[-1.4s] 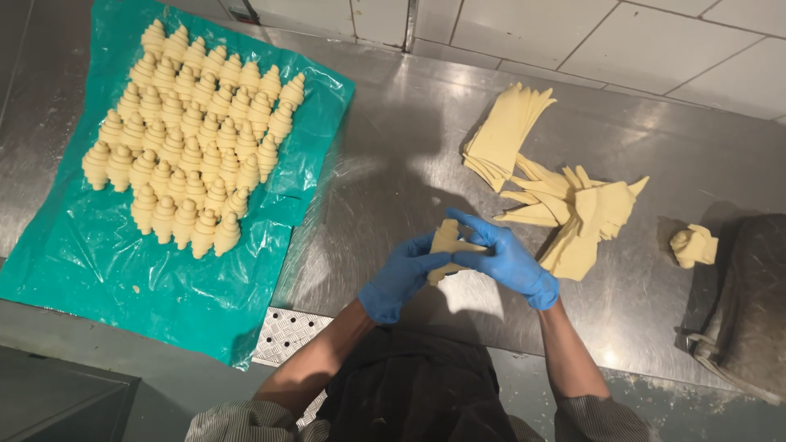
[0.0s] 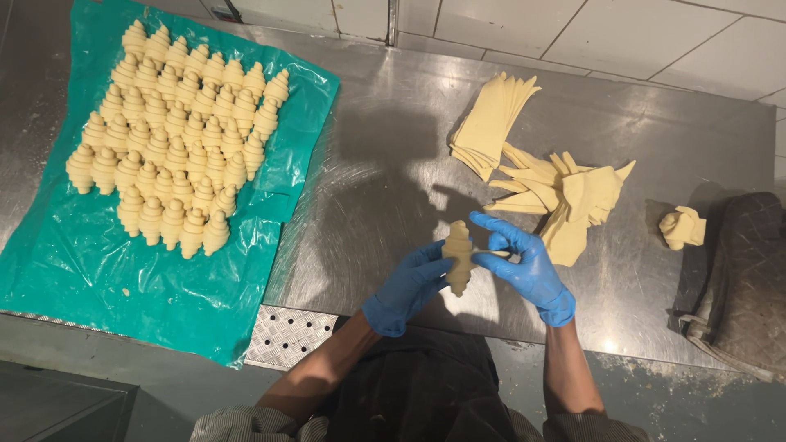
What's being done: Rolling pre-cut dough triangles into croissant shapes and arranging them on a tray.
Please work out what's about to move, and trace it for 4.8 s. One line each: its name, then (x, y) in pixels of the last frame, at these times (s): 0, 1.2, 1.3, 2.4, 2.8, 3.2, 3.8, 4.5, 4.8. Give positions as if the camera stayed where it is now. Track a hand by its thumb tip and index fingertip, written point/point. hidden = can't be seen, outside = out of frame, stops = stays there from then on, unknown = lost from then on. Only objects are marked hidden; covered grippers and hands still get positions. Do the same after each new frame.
rolled dough croissant: (458, 257) (453, 251) (448, 250) (119, 207) stops
croissant dough piece: (592, 192) (592, 192) (592, 192) (592, 192) (592, 192) (592, 192) (667, 180) (438, 243) (426, 245)
left hand: (446, 259)/(461, 244) (441, 256)/(461, 239) (434, 256)/(457, 239) (149, 217)/(125, 196) (133, 226)/(125, 202) (164, 233)/(151, 222) (521, 282)/(520, 255) (427, 270)/(429, 256) (410, 278)/(420, 264)
right hand: (475, 262)/(475, 216) (475, 243)/(475, 210) (468, 240)/(470, 210) (407, 227)/(414, 202) (431, 241)/(437, 219) (578, 241)/(609, 234) (688, 176)/(669, 179) (476, 266)/(467, 254) (431, 238)/(422, 237)

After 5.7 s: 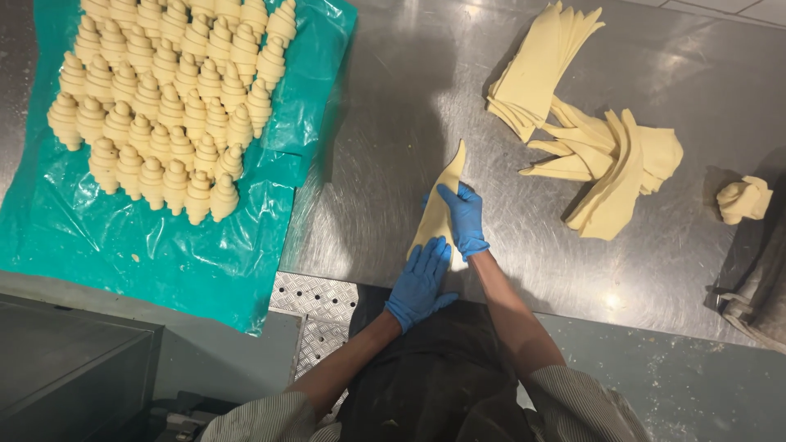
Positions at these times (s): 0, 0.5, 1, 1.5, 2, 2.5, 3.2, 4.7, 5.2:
croissant dough piece: (438, 215) (441, 203) (442, 190) (443, 183) (447, 201) (439, 207) (442, 211) (442, 210) (449, 200)
left hand: (457, 297)/(445, 248) (457, 296)/(445, 247) (459, 297)/(446, 248) (458, 296)/(447, 248) (441, 298)/(414, 240) (432, 306)/(415, 255) (439, 323)/(428, 262) (433, 239)/(440, 214) (440, 227)/(447, 191)
right hand: (440, 189)/(435, 187) (451, 145)/(444, 145) (456, 96)/(449, 101) (459, 65)/(451, 71) (469, 229)/(475, 203) (439, 292)/(451, 260) (423, 296)/(437, 263) (445, 235)/(447, 217) (449, 223)/(455, 200)

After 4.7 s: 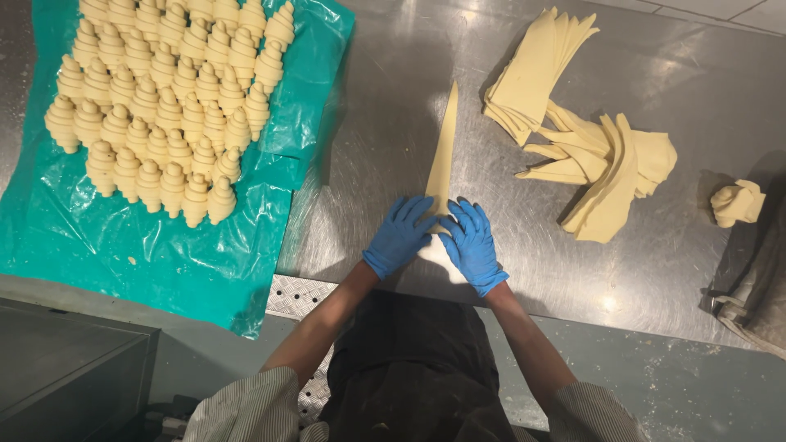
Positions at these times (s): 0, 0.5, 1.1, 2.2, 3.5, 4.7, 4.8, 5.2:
croissant dough piece: (438, 211) (445, 201) (444, 185) (472, 248) (561, 292) (564, 288) (557, 283) (441, 257)
left hand: (430, 240)/(437, 215) (437, 228)/(443, 192) (436, 188)/(441, 174) (465, 249)/(472, 225) (544, 292)/(554, 265) (559, 296)/(567, 264) (555, 294)/(563, 259) (439, 265)/(451, 225)
right hand: (441, 236)/(443, 219) (445, 224)/(451, 201) (446, 194)/(463, 140) (491, 262)/(490, 211) (576, 294)/(578, 247) (573, 276)/(579, 235) (567, 268)/(570, 230) (473, 236)/(480, 195)

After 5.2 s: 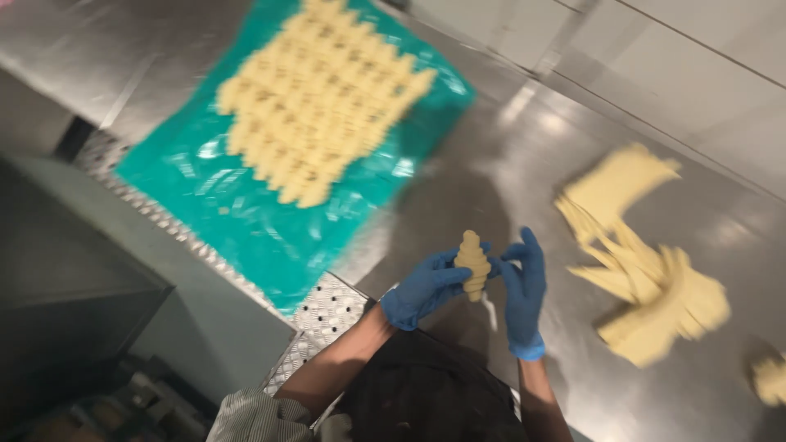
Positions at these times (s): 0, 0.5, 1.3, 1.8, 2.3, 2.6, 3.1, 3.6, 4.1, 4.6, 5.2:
croissant dough piece: (472, 264) (223, 118) stops
croissant dough piece: (607, 190) (607, 190) (607, 190) (607, 190) (656, 170) outside (485, 256) (472, 279) (474, 271) (478, 267) (489, 249)
left hand: (467, 272)/(486, 247) (235, 133)/(221, 108) (234, 132)/(203, 100) (394, 238)/(375, 208) (526, 331)/(530, 305) (519, 317)/(523, 292) (462, 278)/(471, 279) (449, 293)/(467, 295) (465, 352)/(474, 309) (472, 354)/(475, 301) (475, 358)/(476, 305)
right hand: (501, 264)/(518, 230) (472, 237)/(483, 214) (537, 259)/(556, 245) (578, 198)/(595, 178) (695, 154)/(686, 171) outside (468, 316)/(475, 302) (479, 264)/(469, 259) (479, 257)/(473, 255) (497, 229)/(491, 228) (528, 163)/(521, 166)

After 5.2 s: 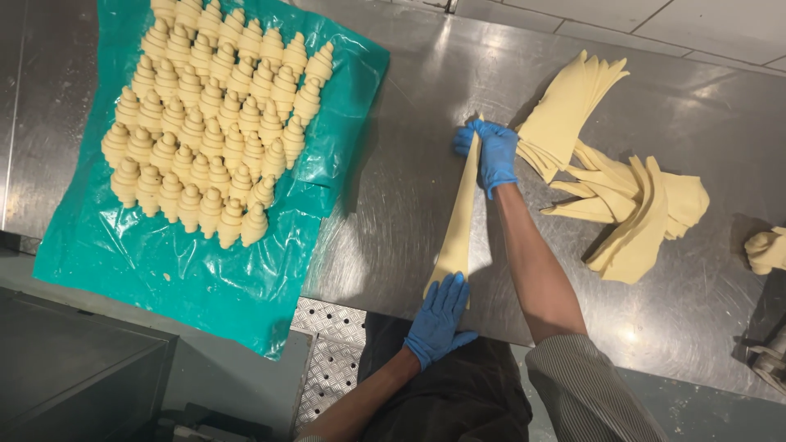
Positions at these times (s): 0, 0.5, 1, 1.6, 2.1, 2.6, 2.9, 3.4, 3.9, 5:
croissant dough piece: (459, 225) (457, 240) (458, 237) (460, 244) (459, 239) (459, 241) (458, 243) (453, 245) (456, 236) (484, 264)
left hand: (476, 336)/(463, 284) (458, 322)/(425, 266) (450, 339)/(440, 286) (445, 354)/(446, 299) (444, 307)/(452, 275) (454, 337)/(455, 267) (452, 303)/(452, 261) (445, 269)/(452, 249) (454, 259)/(457, 228) (474, 269)/(484, 251)
right hand: (475, 120)/(469, 127) (489, 195)/(499, 169) (451, 321)/(472, 291) (442, 333)/(454, 304) (443, 310)/(458, 278) (451, 304)/(459, 271) (458, 289)/(458, 273) (457, 272)/(457, 254) (460, 257)/(463, 239) (501, 282)/(500, 230)

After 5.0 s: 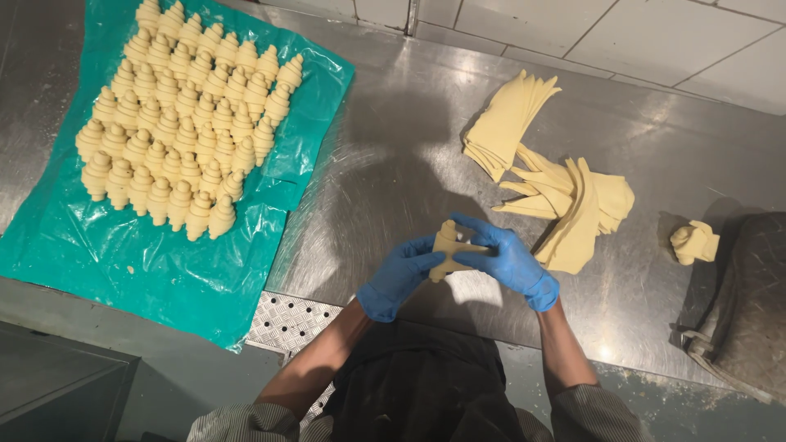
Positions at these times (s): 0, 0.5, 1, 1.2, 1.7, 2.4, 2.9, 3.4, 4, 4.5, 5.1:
croissant dough piece: (445, 249) (461, 258) (473, 264) (470, 262) (470, 262) (473, 256) (370, 258) (86, 183) (92, 180) stops
left hand: (436, 255)/(446, 240) (448, 261)/(457, 247) (457, 265)/(468, 249) (460, 265)/(472, 252) (466, 264)/(477, 249) (461, 262)/(475, 247) (360, 266)/(374, 249) (114, 192)/(93, 177) (102, 194)/(92, 173) (354, 271)/(360, 264) (448, 258)/(454, 250)
right hand: (459, 260)/(457, 215) (479, 268)/(479, 223) (487, 273)/(489, 227) (487, 270)/(489, 225) (489, 266)/(493, 225) (489, 260)/(489, 225) (397, 251)/(384, 228) (392, 225)/(384, 222) (432, 234)/(434, 228) (478, 161)/(497, 116) (501, 155)/(506, 139)

